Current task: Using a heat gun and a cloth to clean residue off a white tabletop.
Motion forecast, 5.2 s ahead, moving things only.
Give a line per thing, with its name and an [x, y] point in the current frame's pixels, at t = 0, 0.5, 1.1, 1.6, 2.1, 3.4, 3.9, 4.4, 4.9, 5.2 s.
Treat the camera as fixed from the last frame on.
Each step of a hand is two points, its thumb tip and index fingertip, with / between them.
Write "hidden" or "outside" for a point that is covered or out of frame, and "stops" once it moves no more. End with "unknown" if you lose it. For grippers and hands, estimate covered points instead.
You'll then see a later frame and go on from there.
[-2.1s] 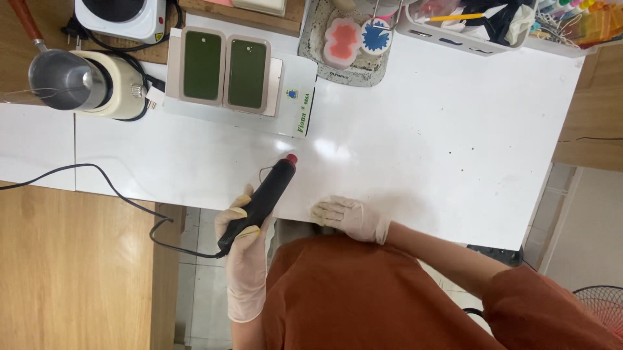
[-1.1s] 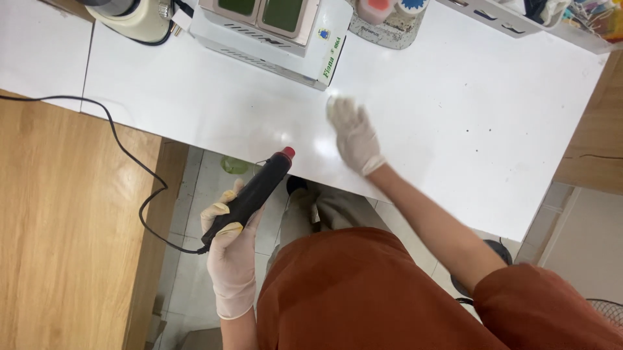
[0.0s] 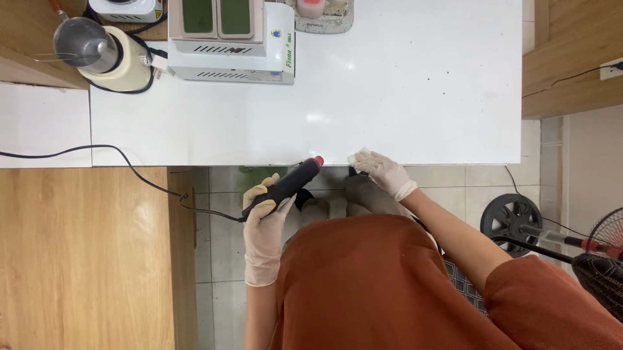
black heat gun with red nozzle: [287, 187] [321, 178] [352, 162] [349, 146] [340, 132] [357, 136] [364, 145] [350, 131] [322, 158] [313, 171]
small folded white cloth: [357, 158] [440, 152] [442, 150] [439, 148] [441, 147] [436, 148] [438, 149] [429, 150] [360, 124] [350, 82]
left hand: [271, 203]/[265, 191] [303, 193]/[299, 180] [338, 175]/[335, 162] [335, 159]/[331, 146] [329, 144]/[324, 130] [355, 143]/[349, 133] [360, 150]/[356, 140] [345, 139]/[340, 128] [312, 175]/[305, 164] [304, 195]/[294, 181]
right hand: [366, 170]/[354, 164] [442, 158]/[436, 147] [447, 157]/[439, 144] [446, 155]/[437, 144] [447, 154]/[439, 143] [439, 152]/[432, 150] [439, 150]/[432, 154] [434, 156]/[425, 151] [369, 143]/[355, 121] [361, 106]/[347, 81]

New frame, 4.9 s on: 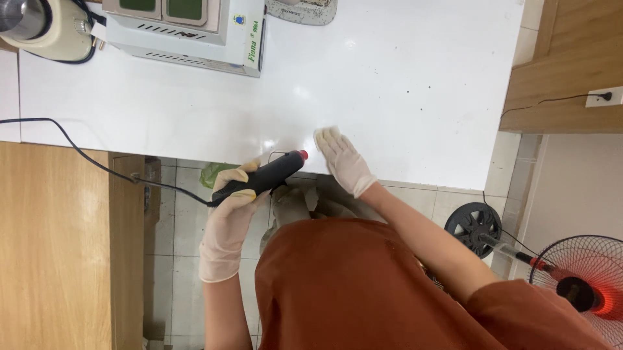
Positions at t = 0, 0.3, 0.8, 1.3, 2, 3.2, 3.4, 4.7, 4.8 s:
black heat gun with red nozzle: [264, 178] [251, 193] [251, 195] [256, 193] [286, 180] [284, 189] [276, 189] [315, 151] [316, 144]
small folded white cloth: [324, 135] [318, 89] [323, 123] [310, 163] [362, 174] [381, 171] [364, 171] [392, 166] [391, 167]
left hand: [250, 196]/[244, 183] [236, 219]/[227, 202] [233, 220]/[224, 206] [235, 219]/[227, 204] [266, 196]/[262, 181] [269, 198]/[266, 185] [259, 200]/[256, 186] [291, 157]/[292, 145] [301, 151]/[297, 140]
right hand: [332, 156]/[320, 131] [327, 116]/[314, 88] [330, 144]/[316, 121] [319, 183]/[302, 165] [362, 196]/[354, 171] [375, 194]/[376, 167] [356, 193]/[355, 166] [384, 191]/[386, 166] [383, 192]/[386, 165]

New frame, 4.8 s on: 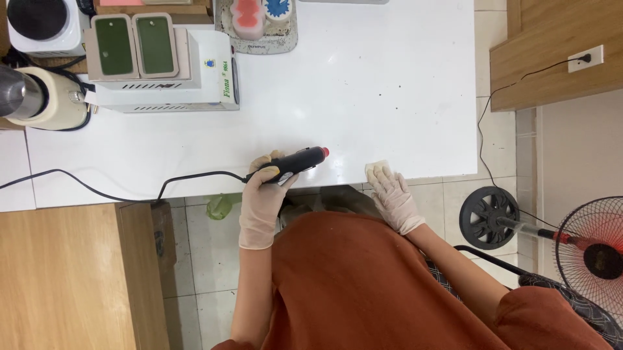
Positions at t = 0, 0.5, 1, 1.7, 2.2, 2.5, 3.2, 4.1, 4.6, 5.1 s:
black heat gun with red nozzle: [290, 164] [298, 160] [300, 165] [295, 157] [283, 183] [276, 183] [288, 169] [308, 146] [306, 139] [300, 107]
small folded white cloth: [375, 170] [375, 169] [375, 169] [361, 175] [331, 111] [331, 176] [335, 164] [355, 152] [353, 146] [353, 143]
left hand: [277, 174]/[272, 164] [278, 167]/[277, 157] [278, 171]/[278, 159] [271, 164]/[272, 151] [256, 200]/[254, 184] [251, 202]/[246, 188] [267, 190]/[257, 176] [296, 156]/[287, 144] [297, 148]/[289, 137] [297, 116]/[289, 105]
right hand: [372, 195]/[369, 169] [373, 191]/[369, 167] [372, 192]/[370, 166] [361, 200]/[353, 175] [334, 135]/[325, 111] [339, 195]/[323, 173] [345, 181]/[326, 163] [365, 175]/[349, 154] [359, 171]/[350, 151] [357, 168]/[348, 147]

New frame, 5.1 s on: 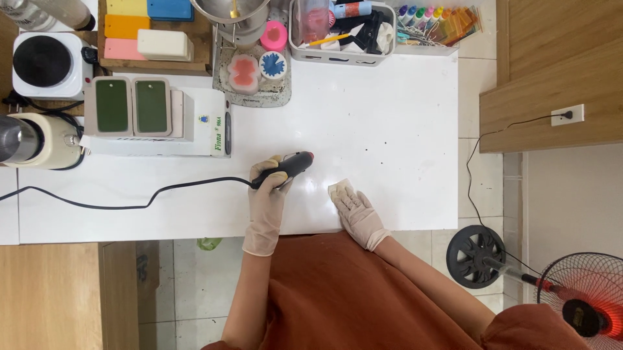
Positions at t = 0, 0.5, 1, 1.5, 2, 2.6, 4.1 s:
black heat gun with red nozzle: [285, 169] [291, 180] [297, 182] [287, 159] [264, 177] [257, 189] [245, 187]
small folded white cloth: [340, 191] [340, 189] [340, 187] [335, 166] [308, 198] [319, 209] [330, 211]
left hand: [281, 178]/[274, 168] [286, 188]/[279, 177] [288, 189]/[284, 180] [278, 167]/[274, 157] [256, 190]/[249, 180] [240, 202]/[236, 191] [229, 200]/[225, 186]
right hand: [343, 214]/[335, 195] [343, 212]/[335, 191] [343, 212]/[334, 189] [332, 188]/[328, 166] [317, 216]/[302, 193] [328, 228]/[314, 204] [333, 214]/[332, 199]

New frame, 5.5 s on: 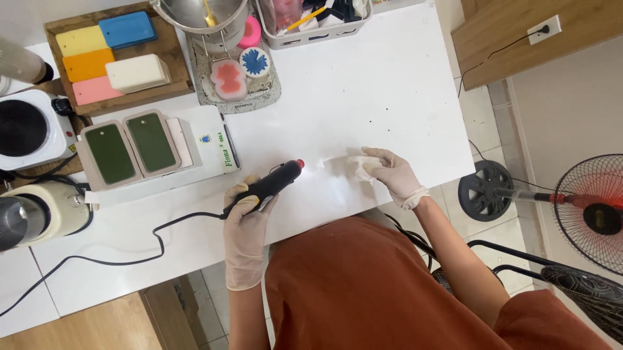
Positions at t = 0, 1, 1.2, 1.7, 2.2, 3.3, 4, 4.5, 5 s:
black heat gun with red nozzle: [267, 188] [282, 204] [277, 177] [265, 132] [266, 122] [277, 136] [280, 125] [276, 119] [277, 127]
small folded white cloth: [366, 167] [365, 176] [364, 176] [342, 166] [332, 155] [329, 145] stops
left hand: [251, 203]/[247, 191] [272, 220]/[265, 213] [268, 193]/[258, 183] [260, 148]/[249, 138] [258, 141]/[249, 130] [275, 152]/[265, 142] [275, 144]/[265, 133] [274, 136]/[264, 127] [276, 144]/[269, 135]
right hand: [369, 170]/[367, 149] [355, 198]/[360, 176] [352, 200]/[359, 174] [334, 192]/[336, 164] [330, 185]/[318, 162] [328, 178]/[323, 146] [329, 179]/[325, 151] stops

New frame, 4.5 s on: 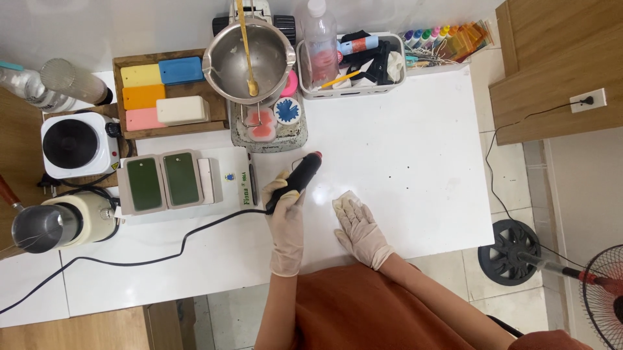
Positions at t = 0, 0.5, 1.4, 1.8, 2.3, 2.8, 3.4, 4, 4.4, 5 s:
black heat gun with red nozzle: [297, 181] [296, 188] [268, 186] [268, 184] [302, 145] [299, 151] [291, 162] [271, 195] [268, 202] [278, 181]
small folded white cloth: [345, 202] [342, 202] [309, 109] [319, 166] [327, 176] [326, 171] [308, 111] [289, 162] [319, 136] [316, 143]
left hand: [292, 196]/[285, 187] [293, 203]/[287, 194] [264, 212]/[251, 198] [269, 205]/[260, 195] [315, 165]/[306, 154] [316, 171]/[307, 161] [306, 189]/[296, 177] [283, 220]/[273, 208] [279, 227]/[269, 215] [290, 202]/[282, 189]
right hand: [336, 233]/[339, 205] [335, 232]/[337, 205] [311, 132]/[305, 108] [321, 194]/[314, 170] [325, 205]/[321, 183] [324, 200]/[322, 179] [308, 134]/[304, 115] [292, 193]/[284, 175] [326, 160]/[313, 137] [320, 170]/[311, 149]

